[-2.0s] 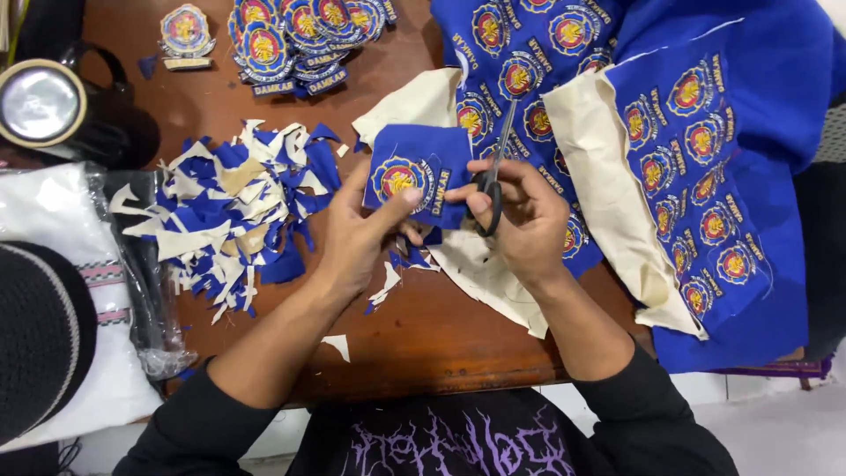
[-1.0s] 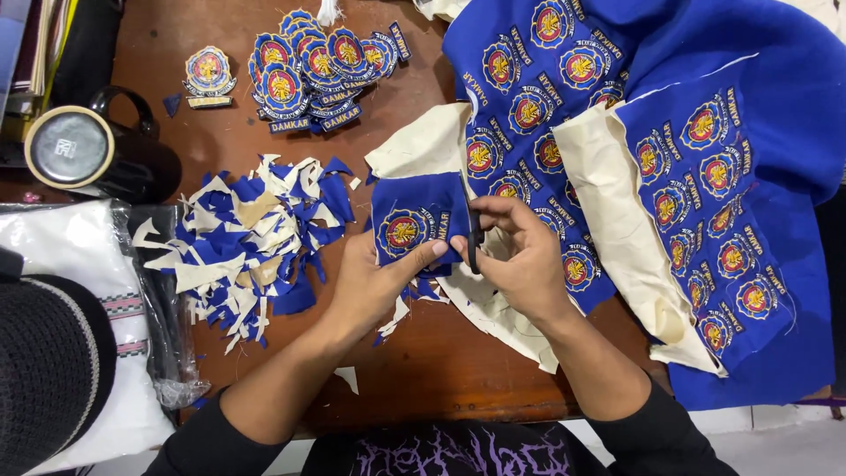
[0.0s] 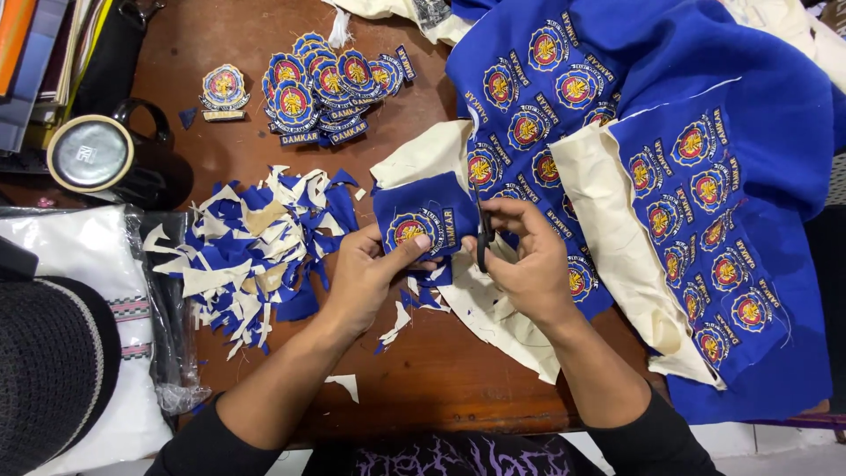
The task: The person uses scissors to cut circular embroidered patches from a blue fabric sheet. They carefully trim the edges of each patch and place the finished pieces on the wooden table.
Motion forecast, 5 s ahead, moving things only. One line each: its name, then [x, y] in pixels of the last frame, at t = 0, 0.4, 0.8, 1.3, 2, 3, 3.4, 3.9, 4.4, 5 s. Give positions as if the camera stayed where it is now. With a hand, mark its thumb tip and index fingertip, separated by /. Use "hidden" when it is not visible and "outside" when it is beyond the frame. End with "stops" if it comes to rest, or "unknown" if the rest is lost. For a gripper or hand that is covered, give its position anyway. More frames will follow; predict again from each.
black-handled scissors: [481, 225] [468, 240] [471, 233] [482, 240] [445, 277] [445, 267] [445, 268] [441, 269] [444, 269] [449, 268]
small blue fabric piece with one embroidered patch: [424, 219] [412, 234] [411, 233] [359, 200] [364, 207] [366, 210] [364, 209] [362, 209] [361, 209] [382, 218]
left hand: [431, 235]/[427, 238] [436, 242]/[428, 233] [436, 245]/[433, 247] [389, 209]/[392, 217] [393, 216]/[398, 234] [397, 217]/[402, 235] [396, 214]/[399, 236] [394, 213]/[399, 234] [394, 212]/[399, 235] [412, 225]/[415, 250]
right hand: [467, 240]/[485, 200] [455, 255]/[470, 215] [452, 249]/[470, 211] [463, 260]/[474, 219] [439, 291]/[431, 270] [442, 288]/[433, 271] [442, 291]/[433, 272] [440, 292]/[433, 272] [444, 291]/[432, 274] [448, 288]/[435, 270]

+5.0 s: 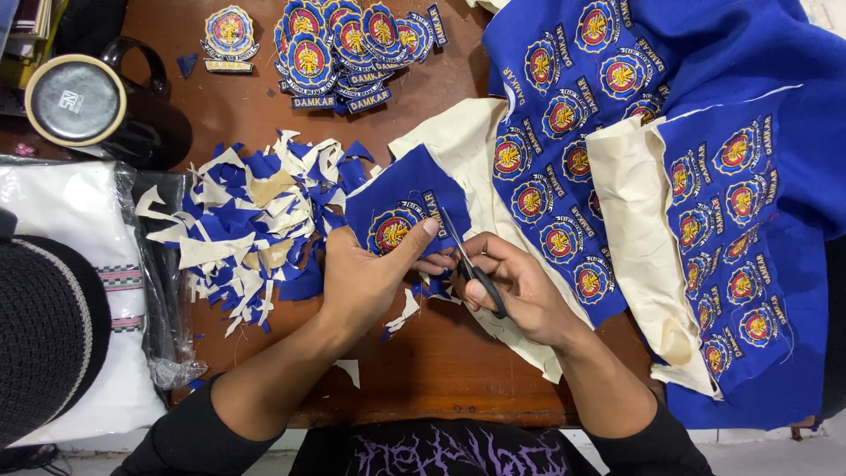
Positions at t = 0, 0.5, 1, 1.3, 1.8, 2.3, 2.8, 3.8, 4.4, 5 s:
small blue fabric piece with one embroidered patch: [406, 209] [403, 208] [404, 210] [409, 213] [408, 213] [417, 220] [418, 223] [414, 192] [397, 186] [398, 190]
left hand: [439, 219]/[439, 247] [436, 219]/[438, 244] [438, 219]/[439, 247] [442, 222]/[443, 250] [442, 225]/[444, 250] [449, 234]/[447, 255] [450, 235]/[448, 254] [418, 214]/[408, 218] [411, 204]/[404, 205] [423, 221]/[415, 236]

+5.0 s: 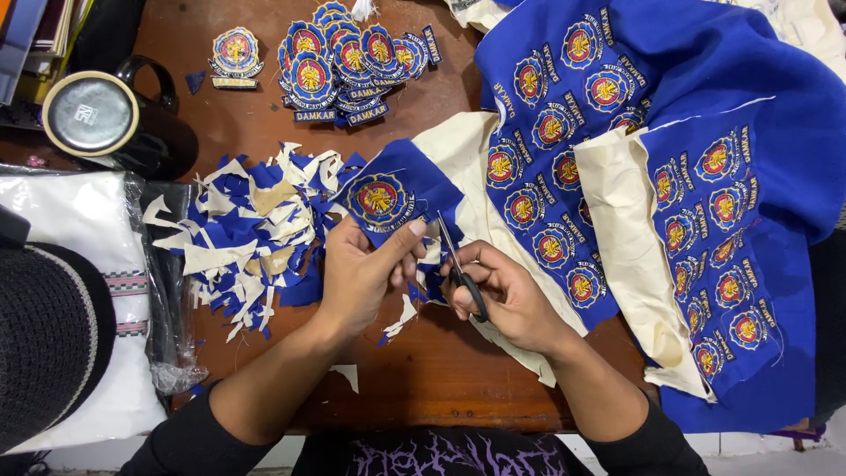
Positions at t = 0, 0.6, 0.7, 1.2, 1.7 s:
small blue fabric piece with one embroidered patch: [397, 194] [399, 185] [399, 185] [403, 192] [416, 202]
left hand: [421, 223]/[413, 239] [414, 219]/[411, 244] [413, 218]/[410, 243] [419, 225]/[414, 245] [427, 233]/[421, 257]
right hand: [456, 293]/[448, 270] [453, 298]/[444, 272] [456, 297]/[443, 271] [457, 304]/[444, 276] [462, 303]/[458, 285]

